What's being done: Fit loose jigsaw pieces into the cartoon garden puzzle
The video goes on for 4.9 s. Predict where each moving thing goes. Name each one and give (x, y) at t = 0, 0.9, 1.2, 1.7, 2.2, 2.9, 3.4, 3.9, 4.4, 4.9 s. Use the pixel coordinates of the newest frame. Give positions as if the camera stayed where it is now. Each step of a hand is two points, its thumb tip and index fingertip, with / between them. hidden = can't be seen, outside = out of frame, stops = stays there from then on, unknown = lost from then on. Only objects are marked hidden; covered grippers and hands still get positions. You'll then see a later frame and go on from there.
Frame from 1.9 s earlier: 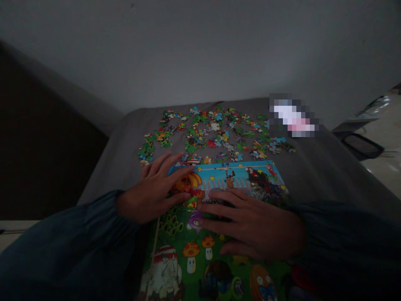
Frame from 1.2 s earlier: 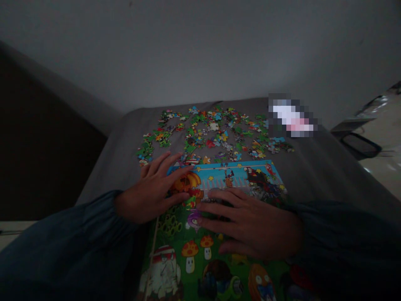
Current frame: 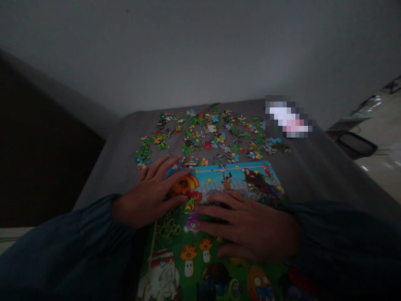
right hand: (219, 261)/(195, 229) (240, 171)/(227, 160) (245, 160)/(233, 152) (251, 144)/(242, 141) (237, 166)/(230, 162) (237, 166)/(229, 168) (234, 168)/(228, 169) stops

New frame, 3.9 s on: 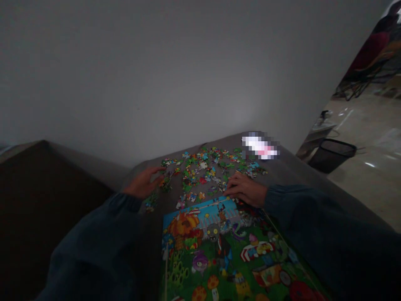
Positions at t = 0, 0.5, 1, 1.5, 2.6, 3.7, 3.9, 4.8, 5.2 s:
blue patterned jigsaw piece: hidden hidden (159, 164) hidden (170, 162) (169, 243) (169, 248) (169, 238) (168, 237)
left hand: (165, 177)/(167, 170) (169, 166)/(166, 162) (160, 161)/(158, 158) unknown

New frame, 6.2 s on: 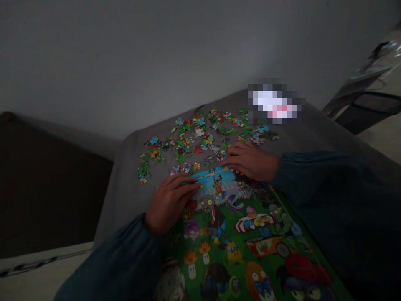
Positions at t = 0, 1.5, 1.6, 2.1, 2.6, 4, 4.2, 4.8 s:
whitish jigsaw piece: (199, 132) (199, 132) (199, 132) (199, 132) (199, 132) (199, 132) (199, 132) (190, 148)
left hand: (196, 192)/(201, 187) (161, 275)/(164, 254) (161, 277)/(165, 256) (155, 278)/(163, 263) (135, 244)/(144, 223) (168, 169)/(172, 163) (167, 170)/(172, 163) (170, 171)/(180, 161)
right hand: (227, 167)/(220, 167) (228, 167)/(221, 167) (228, 168)/(221, 168) (228, 167)/(220, 169) (227, 167)/(220, 169) (213, 135)/(209, 129) (198, 139)/(197, 130) (194, 151)/(188, 147)

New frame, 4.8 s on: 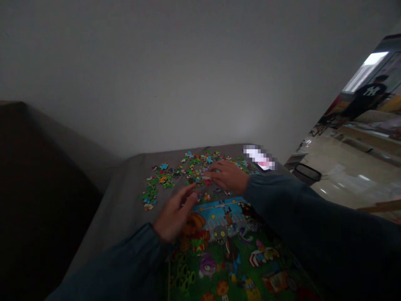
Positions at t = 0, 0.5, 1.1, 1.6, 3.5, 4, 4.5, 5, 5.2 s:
whitish jigsaw piece: (206, 177) (207, 211) (165, 193) (139, 182) (238, 232) (236, 234) (234, 234) (194, 200) (193, 197)
left hand: (198, 193)/(200, 187) (212, 207)/(213, 203) (138, 181)/(142, 180) (152, 181)/(146, 180) unknown
right hand: (211, 180)/(204, 176) (239, 201)/(228, 193) (246, 198)/(236, 197) (245, 199)/(235, 199) (245, 238)/(231, 229) (246, 239)/(234, 237) (246, 238)/(232, 232) (237, 199)/(230, 197) (236, 187)/(231, 187)

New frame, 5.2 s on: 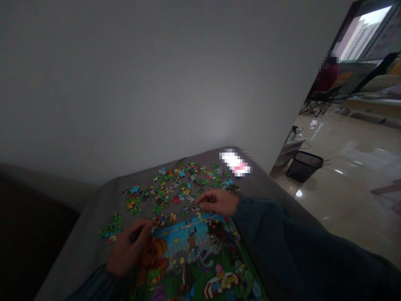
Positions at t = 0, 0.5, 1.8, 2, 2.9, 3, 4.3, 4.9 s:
whitish jigsaw piece: (154, 226) (158, 228) outside outside outside outside outside outside
left hand: (155, 224)/(157, 226) (160, 225)/(161, 228) outside/(156, 295) outside outside outside outside outside
right hand: (199, 207)/(196, 207) (196, 224)/(194, 222) outside outside outside outside outside outside

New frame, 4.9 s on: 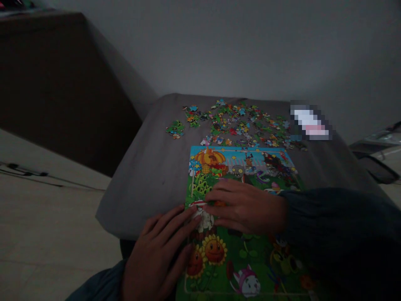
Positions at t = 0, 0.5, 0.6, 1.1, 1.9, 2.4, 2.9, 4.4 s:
left hand: (185, 242)/(202, 219) (173, 238)/(190, 214) (169, 234)/(186, 210) (191, 230)/(206, 201) (188, 237)/(202, 206) (190, 238)/(205, 208) (189, 180)/(206, 159) (203, 126)/(198, 128)
right hand: (214, 223)/(205, 211) (254, 179)/(238, 173) (265, 164)/(251, 161) (265, 163)/(254, 164) (265, 164)/(253, 164) (264, 165)/(253, 165) (282, 141)/(271, 136) (266, 150)/(259, 143)

